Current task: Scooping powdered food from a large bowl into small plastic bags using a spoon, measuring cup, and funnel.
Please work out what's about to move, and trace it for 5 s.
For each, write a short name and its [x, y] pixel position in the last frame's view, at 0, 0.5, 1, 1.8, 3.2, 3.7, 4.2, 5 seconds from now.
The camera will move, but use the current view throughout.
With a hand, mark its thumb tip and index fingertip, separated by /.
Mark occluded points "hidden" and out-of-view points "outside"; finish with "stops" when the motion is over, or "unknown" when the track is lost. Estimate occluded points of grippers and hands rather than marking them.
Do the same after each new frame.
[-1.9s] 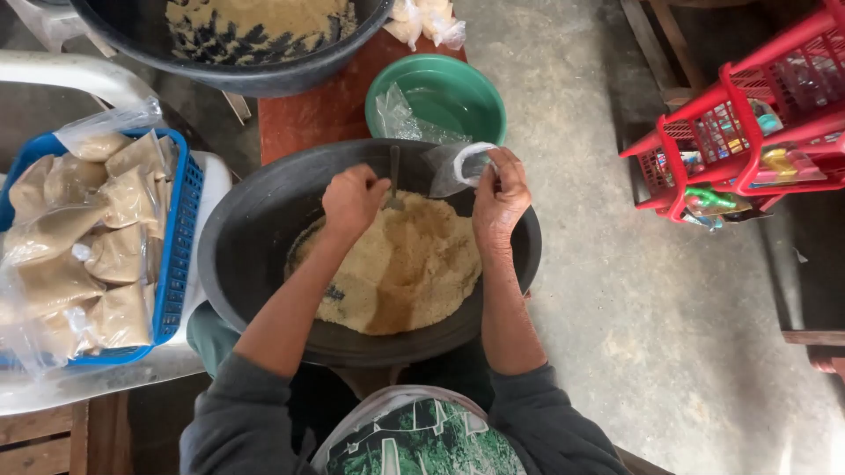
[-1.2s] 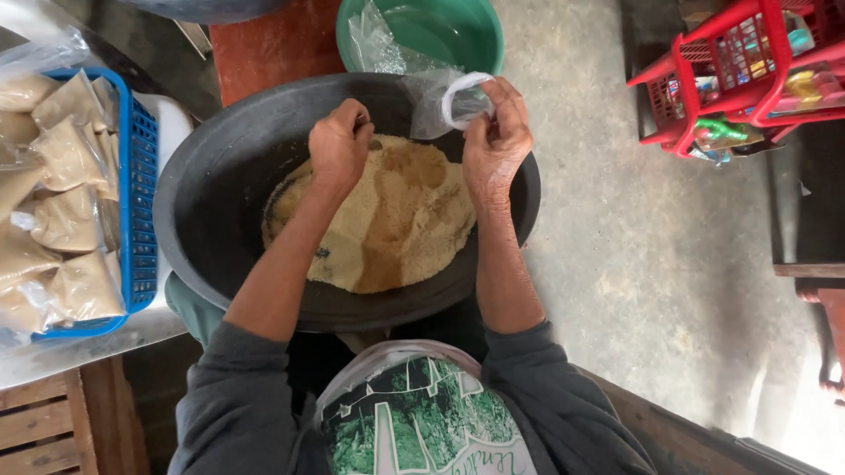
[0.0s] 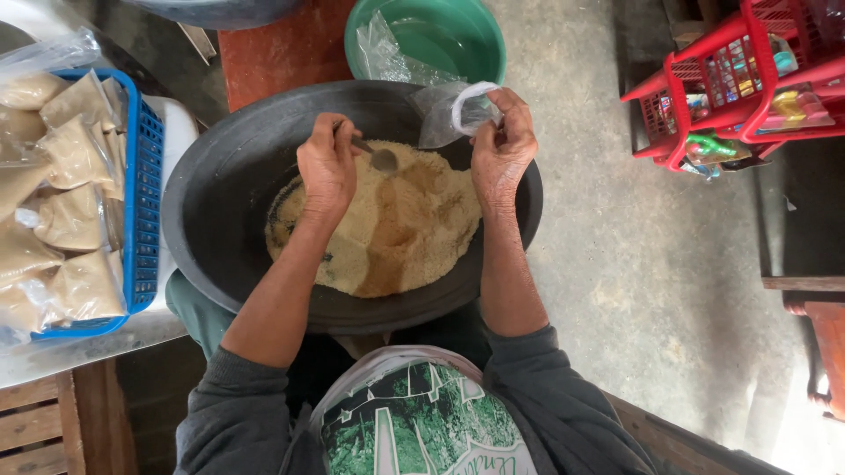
metal spoon: [368, 150] [394, 157] [372, 159] [378, 183] [384, 142] [403, 152] [295, 120] [341, 140]
small clear plastic bag with rolled rim: [456, 112] [456, 112] [436, 128] [434, 128] [429, 184] [427, 159] [432, 154] [446, 132]
left hand: [347, 125]/[349, 127] [380, 138]/[382, 144] [342, 128]/[348, 136] [361, 152]/[365, 161] [358, 89]/[367, 110] [391, 153]/[397, 153] [227, 96]/[233, 97] [312, 100]/[309, 107]
right hand: [493, 125]/[487, 96] [494, 127]/[488, 98] [483, 136]/[463, 108] [471, 135]/[456, 109] [436, 175]/[408, 153] [443, 155]/[422, 124] [455, 154]/[431, 121] [474, 137]/[463, 95]

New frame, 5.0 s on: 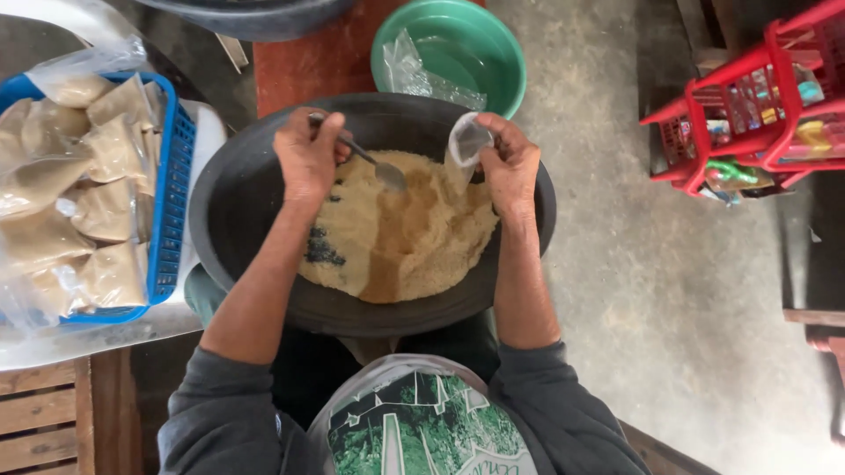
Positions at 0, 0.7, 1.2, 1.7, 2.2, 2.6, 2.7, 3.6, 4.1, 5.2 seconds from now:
metal spoon: [362, 153] [421, 166] [402, 172] [384, 173] [389, 183] [398, 203] [396, 200] [376, 149] [404, 132] [357, 146]
small clear plastic bag with rolled rim: [463, 150] [486, 141] [488, 144] [475, 150] [471, 152] [468, 154] [467, 155] [451, 173] [442, 192] [466, 158]
left hand: [337, 115]/[334, 121] [405, 133]/[404, 142] [383, 136]/[380, 144] [367, 140]/[364, 145] [369, 148]/[371, 156] [388, 169]/[388, 177] [384, 163]/[383, 171] [337, 91]/[348, 100] [386, 76]/[394, 92] [319, 107]/[322, 114]
right hand: [491, 155]/[481, 115] [513, 152]/[514, 110] [511, 153]/[511, 112] [499, 156]/[494, 116] [497, 157]/[490, 116] [492, 160]/[484, 119] [491, 159]/[481, 120] [470, 173]/[449, 138] [457, 184]/[434, 153] [488, 160]/[475, 124]

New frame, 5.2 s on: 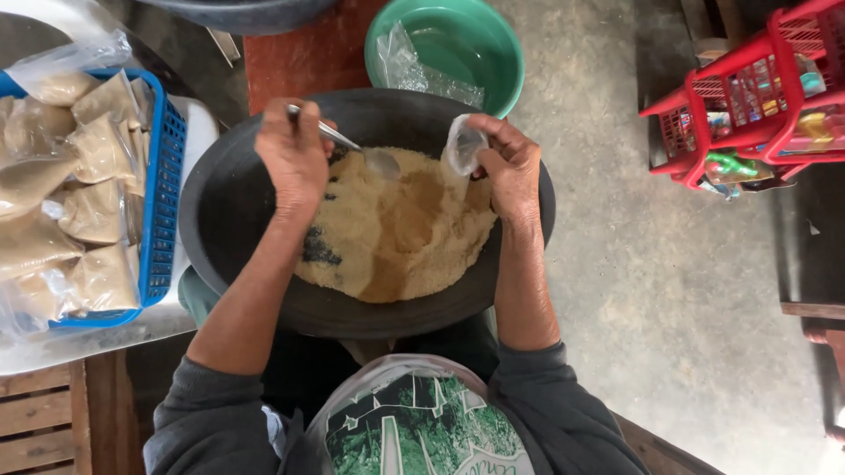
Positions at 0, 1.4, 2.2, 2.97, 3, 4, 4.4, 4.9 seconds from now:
metal spoon: [349, 144] [375, 193] [369, 138] [408, 138] [411, 141] [432, 140] [357, 128] [365, 162]
small clear plastic bag with rolled rim: [461, 156] [458, 159] [452, 173] [436, 191] [436, 192] [455, 165] [465, 157] [469, 152]
left hand: [308, 104]/[312, 111] [355, 163]/[358, 171] [326, 85]/[330, 94] [403, 88]/[404, 98] [410, 91]/[409, 99] [420, 121]/[421, 130] [320, 88]/[322, 96] [340, 138]/[341, 146]
right hand: [484, 158]/[470, 120] [478, 160]/[464, 120] [467, 173]/[445, 138] [453, 182]/[431, 149] [453, 182]/[432, 149] [478, 161]/[467, 127] [490, 154]/[484, 122] [490, 155]/[486, 116]

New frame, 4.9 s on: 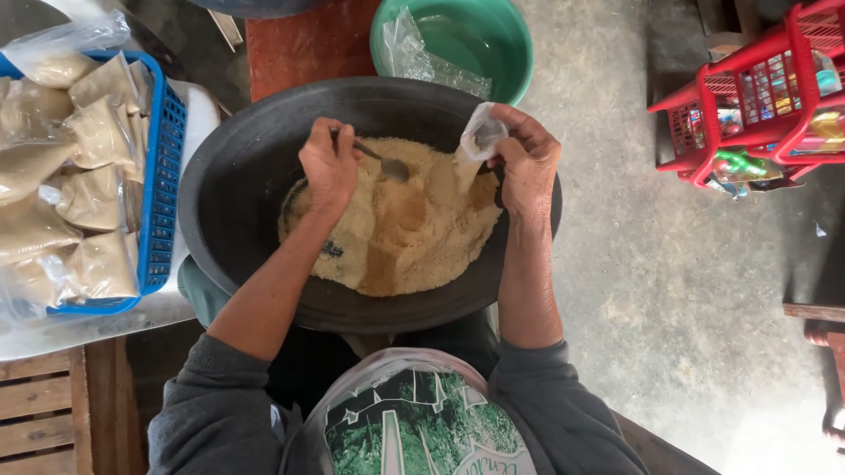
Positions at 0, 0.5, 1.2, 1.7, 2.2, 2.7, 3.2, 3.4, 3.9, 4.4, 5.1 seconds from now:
metal spoon: [370, 153] [385, 172] [404, 197] [375, 188] [355, 164] [377, 189] [377, 196] [376, 196] [372, 162] [393, 127] [369, 142]
small clear plastic bag with rolled rim: [477, 145] [477, 146] [474, 148] [472, 149] [473, 148] [471, 148] [469, 149] [467, 152] [456, 168] [452, 180] [455, 167]
left hand: [345, 127]/[345, 136] [358, 130]/[359, 140] [400, 162]/[401, 172] [364, 148]/[365, 158] [334, 129]/[333, 140] [360, 156]/[361, 164] [362, 166]/[364, 173] [353, 157]/[356, 163] [334, 107]/[340, 119] [359, 68]/[368, 85] [487, 163]/[485, 166]
right hand: [499, 148]/[496, 108] [499, 148]/[496, 109] [495, 152]/[491, 115] [495, 150]/[485, 117] [495, 149]/[487, 116] [493, 151]/[487, 113] [493, 153]/[486, 117] [490, 155]/[482, 119] [476, 166]/[459, 131] [464, 172]/[444, 142] [475, 162]/[469, 146]

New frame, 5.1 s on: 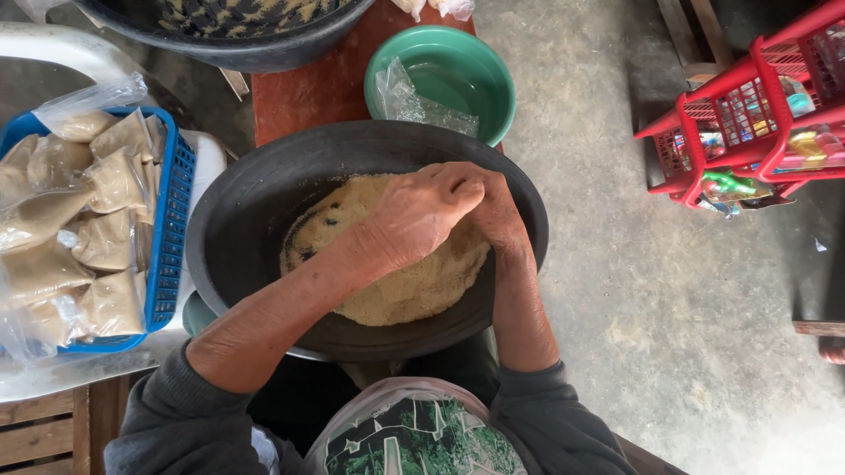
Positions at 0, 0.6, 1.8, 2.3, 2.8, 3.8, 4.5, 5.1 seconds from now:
metal spoon: [359, 179] [343, 189] [384, 230] [408, 241] [450, 272] [438, 273] [393, 281] [395, 251]
small clear plastic bag with rolled rim: [440, 199] [441, 189] [449, 180] stops
left hand: [467, 194]/[464, 197] [323, 149]/[327, 165] [371, 193]/[374, 204] [402, 209]/[401, 223] [447, 256]/[449, 260] [433, 251]/[440, 257] [392, 263]/[403, 267] [393, 233]/[403, 240]
right hand: [460, 194]/[454, 179] [469, 190]/[453, 159] [471, 180]/[458, 154] stops

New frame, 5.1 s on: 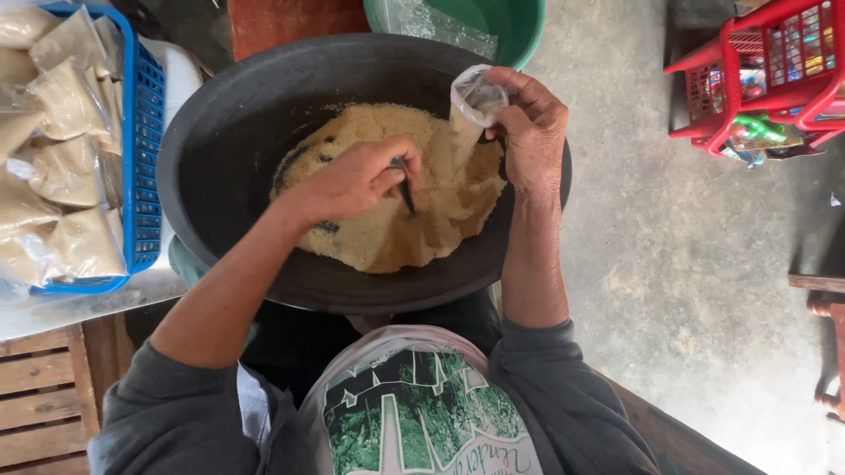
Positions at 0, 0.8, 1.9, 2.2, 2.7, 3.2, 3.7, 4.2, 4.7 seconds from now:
metal spoon: [407, 195] [378, 142] [231, 100] [336, 110] [357, 131] [363, 160] [371, 144] [379, 157] [366, 136]
small clear plastic bag with rolled rim: [473, 112] [473, 114] [475, 117] [476, 115] [478, 114] [478, 115] [477, 114] [476, 117] [466, 132]
left hand: [404, 175]/[416, 183] [381, 112]/[374, 118] [150, 68]/[149, 60] [292, 68]/[294, 74] [327, 85]/[334, 98] [355, 105]/[356, 119] [352, 104]/[357, 115] [359, 118]/[367, 127] [320, 76]/[332, 88]
right hand: [499, 110]/[489, 75] [498, 117]/[491, 71] [501, 117]/[491, 81] [502, 118]/[495, 75] [504, 118]/[497, 80] [503, 118]/[497, 75] [504, 117]/[497, 75] [504, 120]/[496, 79] [494, 132]/[478, 93]

